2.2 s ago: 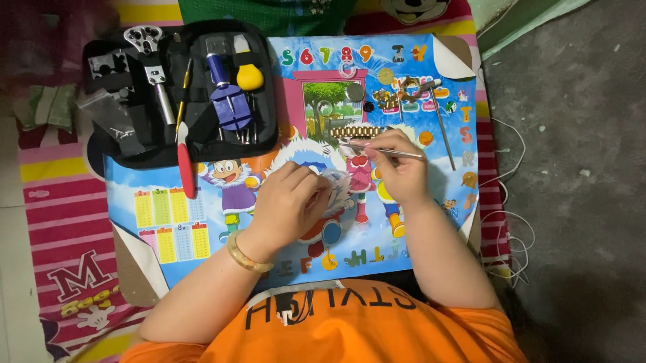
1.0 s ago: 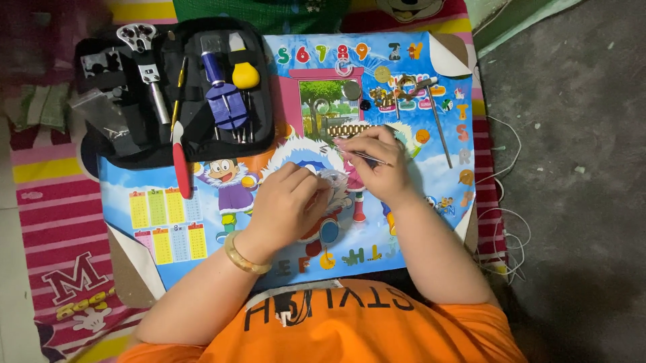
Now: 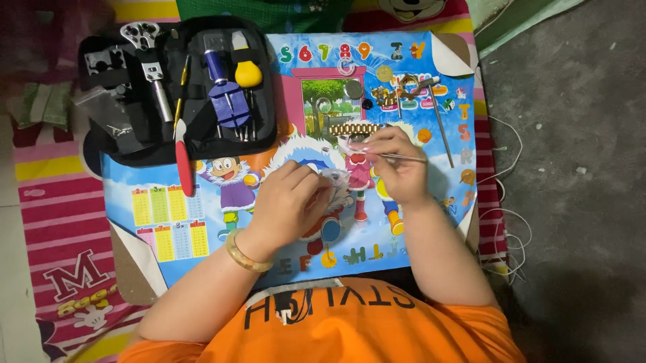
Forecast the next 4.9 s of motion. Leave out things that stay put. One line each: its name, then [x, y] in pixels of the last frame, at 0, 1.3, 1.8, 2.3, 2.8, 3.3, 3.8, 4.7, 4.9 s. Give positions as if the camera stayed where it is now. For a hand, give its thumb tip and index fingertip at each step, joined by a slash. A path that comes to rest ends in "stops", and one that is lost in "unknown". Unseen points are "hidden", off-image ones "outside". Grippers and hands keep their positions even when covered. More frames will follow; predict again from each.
metal tweezers: [389, 154] [368, 159] [367, 157] [381, 151] [367, 154] [373, 152] [387, 169] [365, 158] [365, 157]
right hand: [366, 152]/[364, 153] [348, 158]/[347, 154] [348, 153]/[345, 150] [361, 150]/[360, 149] [347, 152]/[347, 149] [354, 151]/[349, 149] [364, 172]/[363, 172] [345, 157]/[344, 153] [344, 155]/[343, 155]

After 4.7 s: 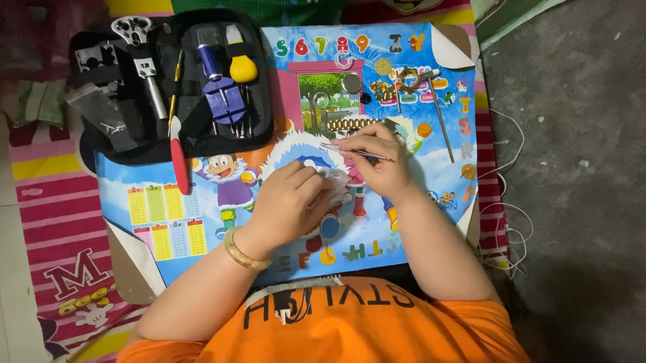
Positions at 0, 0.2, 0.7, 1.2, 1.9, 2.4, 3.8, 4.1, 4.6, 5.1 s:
metal tweezers: [363, 153] [363, 153] [384, 149] [386, 164] [362, 167] [345, 191] [338, 228] [337, 234] [335, 234] [350, 209]
small clear plastic bag: [335, 183] [335, 182] [334, 180] [334, 178] [300, 145] [290, 138] [298, 144] [298, 144] [300, 144] [307, 145]
left hand: [328, 189]/[327, 187] [328, 189]/[326, 187] [327, 188]/[327, 186] [322, 184]/[324, 180] [292, 153]/[292, 154] [282, 145]/[283, 145] [294, 152]/[294, 153] [294, 152]/[294, 153] [294, 153]/[294, 154] [297, 156]/[299, 156]
right hand: [342, 153]/[341, 149] [342, 151]/[340, 150] [362, 147]/[360, 147] [363, 167]/[360, 169] [338, 175]/[338, 171] [322, 203]/[322, 196] [318, 225]/[312, 226] [313, 230]/[307, 232] [313, 226]/[309, 234] [325, 206]/[323, 215]

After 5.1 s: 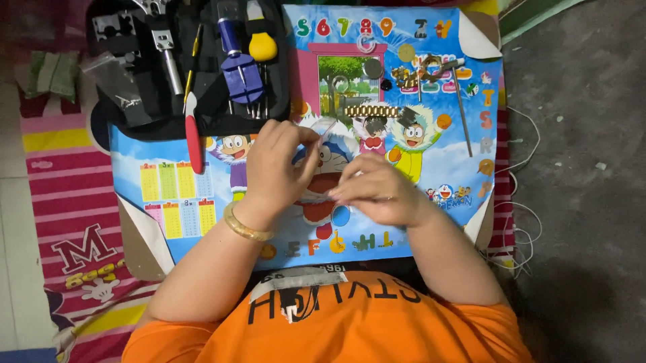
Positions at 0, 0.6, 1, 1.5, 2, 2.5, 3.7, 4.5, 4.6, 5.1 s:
metal tweezers: [365, 199] [418, 154] [404, 160] [427, 144] [398, 164] [370, 172] [377, 176] stops
small clear plastic bag: [325, 130] [341, 161] [344, 160] [345, 159] [354, 170] [353, 176] [350, 170] [353, 165] stops
left hand: [314, 141]/[316, 142] [333, 158]/[336, 159] [335, 161]/[337, 162] [334, 157]/[339, 158] [338, 165]/[343, 166] [345, 176]/[347, 175] [347, 177]/[349, 169] [346, 176]/[348, 174] stops
right hand: [339, 195]/[337, 204] [398, 149]/[399, 153] [381, 154]/[380, 156] [408, 135]/[408, 137] [383, 153]/[375, 142] [349, 166]/[354, 158] [360, 159]/[363, 165] [367, 152]/[369, 159] [359, 157]/[365, 158] [360, 159]/[364, 160]

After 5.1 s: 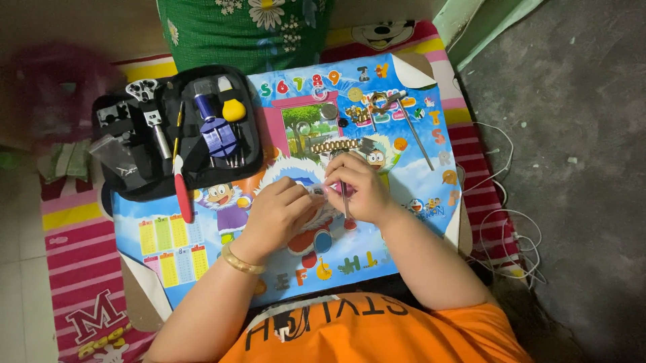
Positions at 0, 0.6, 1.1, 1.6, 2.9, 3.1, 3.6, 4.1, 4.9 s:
metal tweezers: [344, 196] [346, 194] [348, 194] [349, 190] [372, 169] [373, 161] [393, 143] [370, 139] [348, 159]
small clear plastic bag: [318, 193] [321, 188] [321, 188] [322, 183] [326, 171] [320, 187] [332, 171] [316, 164] [313, 168]
left hand: [314, 202]/[317, 202] [315, 201]/[316, 203] [310, 196]/[309, 201] [310, 191]/[313, 193] [318, 174]/[317, 175] [308, 197]/[312, 200] [324, 174]/[318, 175] [302, 165]/[306, 167] [305, 175]/[303, 173]
right hand: [324, 186]/[327, 186] [329, 177]/[333, 181] [330, 177]/[331, 181] [329, 175]/[331, 178] [358, 161]/[344, 154] [361, 156]/[354, 139] [384, 139]/[388, 118] [361, 139]/[363, 126] [337, 161]/[327, 154]

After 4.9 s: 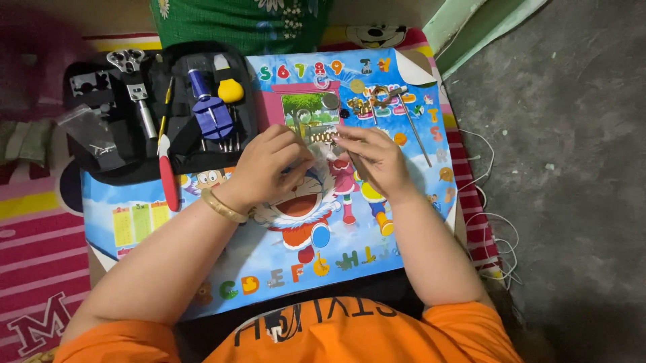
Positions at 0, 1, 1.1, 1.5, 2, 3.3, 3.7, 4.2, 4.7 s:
metal tweezers: [355, 146] [384, 131] [382, 130] [377, 140] [365, 143] [371, 141] [376, 150] [363, 145] [360, 145]
right hand: [344, 149]/[335, 140] [366, 133]/[366, 118] [366, 133]/[366, 119] [360, 135]/[355, 130] [348, 142]/[348, 137] [352, 139]/[352, 139] [358, 147]/[358, 148] [348, 143]/[345, 139] [346, 142]/[343, 138]

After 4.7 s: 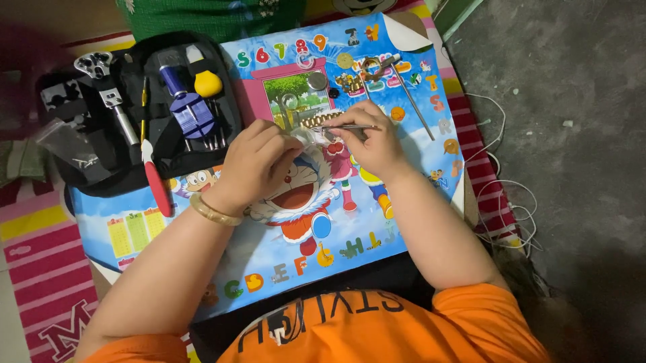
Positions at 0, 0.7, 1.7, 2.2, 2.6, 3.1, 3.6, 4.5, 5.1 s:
metal tweezers: [351, 127] [373, 124] [351, 126] [356, 121] [365, 130] [354, 126] [349, 127] [383, 115] [376, 119]
right hand: [336, 126]/[332, 122] [352, 122]/[353, 127] [337, 128]/[334, 125] [341, 122]/[338, 121] [346, 127]/[347, 130] [334, 130]/[336, 126] [333, 129]/[331, 125] [364, 109]/[367, 113] [357, 123]/[360, 119]

